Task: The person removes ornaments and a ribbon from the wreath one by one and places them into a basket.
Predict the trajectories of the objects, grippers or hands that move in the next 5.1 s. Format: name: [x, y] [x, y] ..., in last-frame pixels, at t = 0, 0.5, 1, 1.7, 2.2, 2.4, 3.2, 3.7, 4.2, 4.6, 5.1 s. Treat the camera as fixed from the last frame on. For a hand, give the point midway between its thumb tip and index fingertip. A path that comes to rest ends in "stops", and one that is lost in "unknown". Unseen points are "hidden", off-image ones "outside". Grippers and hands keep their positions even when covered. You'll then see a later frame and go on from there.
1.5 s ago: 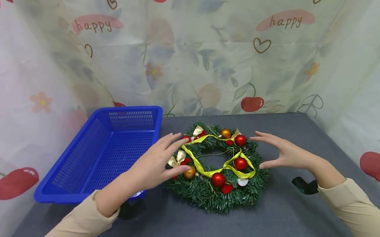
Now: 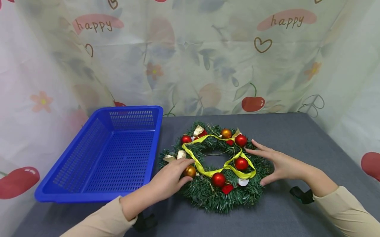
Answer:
gold ball ornament: [190, 172] [190, 172] [191, 171] [186, 160] [176, 146] [170, 141] [143, 126] [132, 126] [128, 130] [131, 135] [138, 150]
left hand: [194, 168] [193, 169] [194, 169] [190, 159] [179, 146] [173, 140] [147, 124] [137, 125] [133, 128] [135, 133] [135, 133]

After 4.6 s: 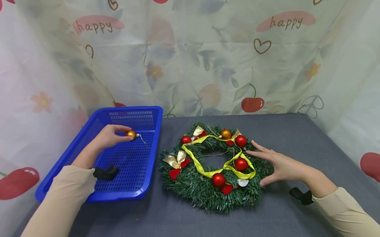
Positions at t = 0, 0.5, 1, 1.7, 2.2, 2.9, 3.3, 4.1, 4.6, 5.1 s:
gold ball ornament: [131, 135] [138, 151] stops
left hand: [135, 134] [135, 134] [147, 129] [181, 146] [203, 167] [218, 175] [221, 179] [222, 180] [222, 179] [221, 176]

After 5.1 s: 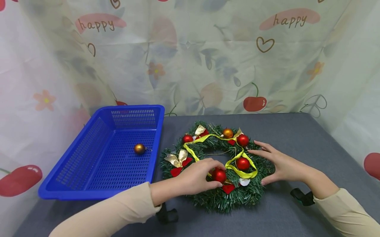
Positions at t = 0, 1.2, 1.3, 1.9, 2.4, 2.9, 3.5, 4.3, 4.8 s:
red ball ornament: [219, 176] [205, 163] [203, 163] [190, 157] [179, 151] [163, 140] [147, 133] [139, 130] [134, 131]
left hand: [223, 176] [209, 162] [208, 162] [195, 155] [183, 148] [167, 138] [152, 130] [144, 128] [139, 128]

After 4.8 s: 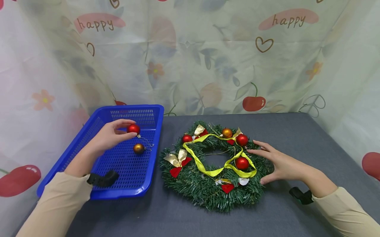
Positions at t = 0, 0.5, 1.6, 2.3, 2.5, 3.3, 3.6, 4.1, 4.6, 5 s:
red ball ornament: [134, 130] [131, 135] [141, 173] stops
left hand: [138, 128] [137, 133] [139, 127] [170, 126] [178, 126] [192, 129] [191, 132] [193, 137] [192, 137] [192, 134]

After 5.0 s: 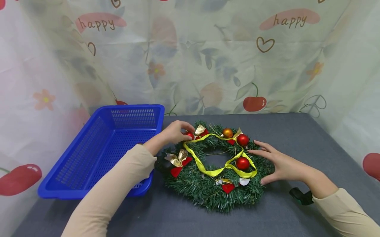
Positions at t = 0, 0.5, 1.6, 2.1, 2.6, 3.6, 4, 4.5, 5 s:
red ball ornament: [189, 136] [189, 134] [186, 135] [178, 135] [170, 132] [150, 132] [144, 133] [140, 134] [137, 134]
left hand: [193, 134] [193, 131] [189, 132] [181, 131] [172, 129] [152, 128] [148, 129] [144, 130] [141, 130]

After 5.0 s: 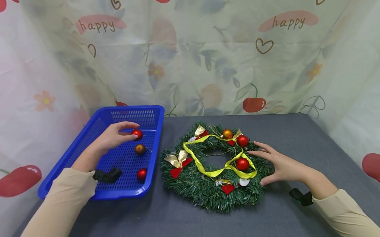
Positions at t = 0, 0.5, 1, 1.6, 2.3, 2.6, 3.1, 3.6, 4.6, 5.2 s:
red ball ornament: [137, 135] [135, 136] [147, 155] stops
red ball ornament: [242, 164] [242, 164] [242, 164] [242, 164] [242, 164] [242, 164] [242, 164] [243, 164] [240, 160] [236, 157]
left hand: [141, 131] [140, 131] [147, 128] [179, 136] [224, 156] [235, 159] [242, 156] [244, 159] [242, 158] [237, 154]

